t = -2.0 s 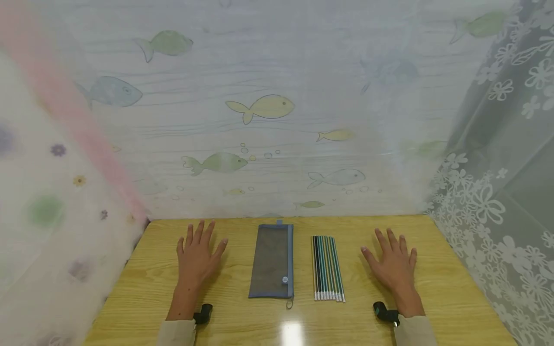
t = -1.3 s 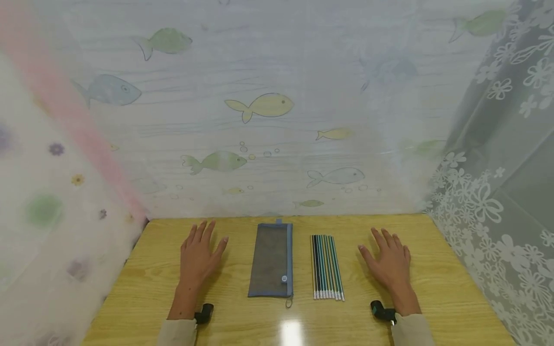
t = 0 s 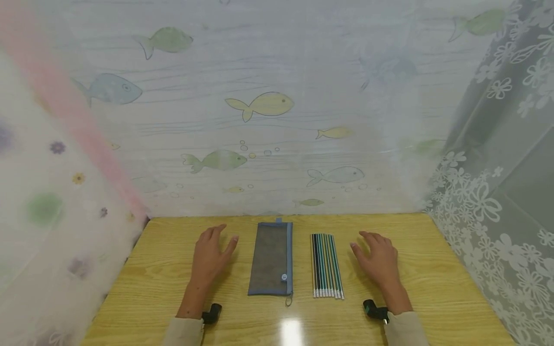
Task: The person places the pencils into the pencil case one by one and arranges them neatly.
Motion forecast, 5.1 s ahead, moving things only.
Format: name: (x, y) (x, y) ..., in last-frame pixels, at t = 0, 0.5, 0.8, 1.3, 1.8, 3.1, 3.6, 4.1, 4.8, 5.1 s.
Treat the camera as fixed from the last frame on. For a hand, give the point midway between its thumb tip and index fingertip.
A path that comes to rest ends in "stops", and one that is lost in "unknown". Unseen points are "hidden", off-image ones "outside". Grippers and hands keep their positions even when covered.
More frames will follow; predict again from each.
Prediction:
blue mesh pencil case: (272, 259) (272, 259) (272, 259) (272, 259) (272, 259) (270, 257) (270, 257) (276, 260) (282, 262) (283, 261)
teal pencil: (338, 266) (338, 266) (338, 266) (338, 266) (338, 266) (338, 266) (337, 264) (339, 264) (334, 259) (330, 255)
left hand: (229, 231) (244, 236) (252, 236) (265, 235) (284, 236) (285, 243) (284, 243) (287, 247) (291, 248) (292, 248)
right hand: (353, 238) (347, 241) (345, 242) (340, 240) (335, 240) (338, 260) (336, 262) (336, 260) (334, 255) (330, 252)

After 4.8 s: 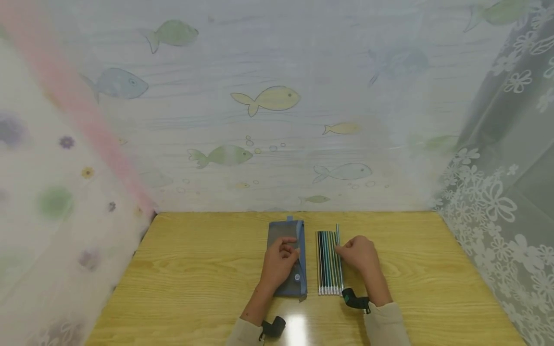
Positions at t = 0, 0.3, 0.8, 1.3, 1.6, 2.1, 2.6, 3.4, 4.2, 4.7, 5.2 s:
teal pencil: (339, 257) (336, 253) (322, 252) (316, 256) (313, 258) (312, 258) (308, 258) hidden hidden hidden hidden
right hand: (340, 253) (336, 250) (321, 247) (314, 252) (313, 254) (311, 251) (307, 252) (319, 246) (341, 250) (339, 256) (339, 257)

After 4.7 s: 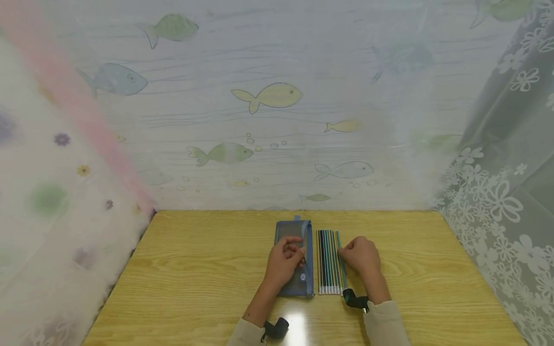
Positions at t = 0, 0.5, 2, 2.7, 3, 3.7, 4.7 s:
blue mesh pencil case: (293, 258) (293, 258) (295, 255) (295, 255) (296, 256) (303, 264) (304, 265)
teal pencil: (342, 261) (344, 262) (336, 251) (321, 252) (319, 251) (316, 261) hidden
left hand: (301, 245) (302, 245) (303, 241) (303, 242) (304, 244) (310, 251) (311, 252)
right hand: (340, 255) (341, 257) (333, 243) (320, 242) (319, 241) (316, 251) (316, 251)

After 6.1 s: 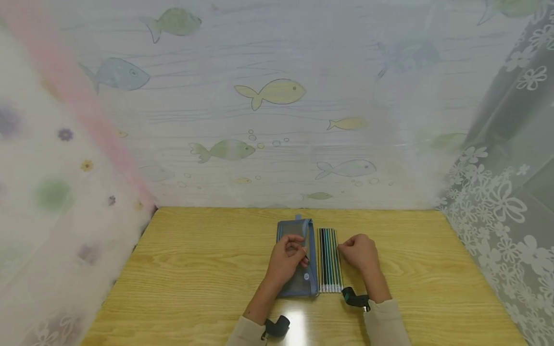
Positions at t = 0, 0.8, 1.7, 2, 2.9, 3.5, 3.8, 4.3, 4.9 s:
yellow pencil: (339, 260) (343, 261) (344, 262) (341, 258) (320, 257) (313, 253) (313, 253) (308, 255) hidden
right hand: (340, 251) (340, 255) (340, 254) (339, 251) (319, 252) (315, 247) (314, 247) (308, 248) (313, 243)

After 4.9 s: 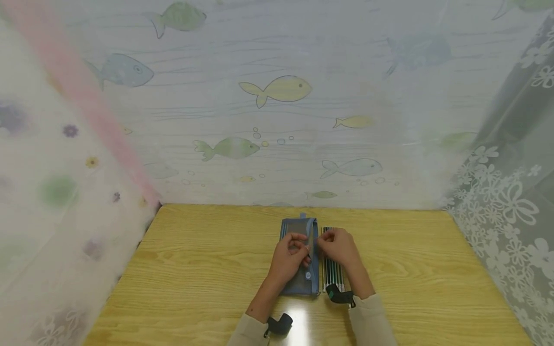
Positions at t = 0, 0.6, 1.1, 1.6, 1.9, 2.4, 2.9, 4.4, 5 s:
green pencil: (340, 260) (340, 260) (340, 260) (340, 260) (340, 260) (343, 260) (343, 260) (323, 254) (318, 255)
right hand: (317, 242) (332, 239) (338, 242) (339, 248) (339, 249) (339, 250) (340, 248) (322, 241) (314, 242)

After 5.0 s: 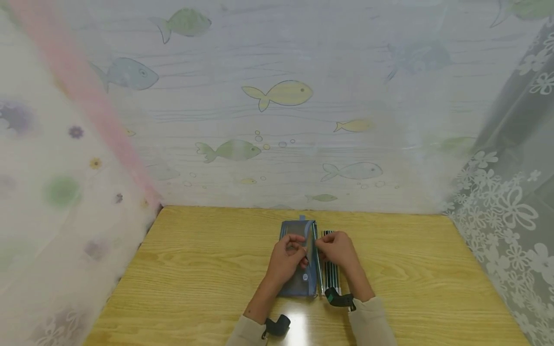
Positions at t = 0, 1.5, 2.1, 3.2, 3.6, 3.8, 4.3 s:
blue mesh pencil case: (298, 258) (298, 259) (296, 258) (292, 248) stops
yellow pencil: (338, 263) (338, 263) (338, 263) (335, 255) (335, 255) (336, 253) (327, 249)
right hand: (315, 244) (315, 242) (333, 243) (334, 247) (334, 246) (334, 246) (327, 243)

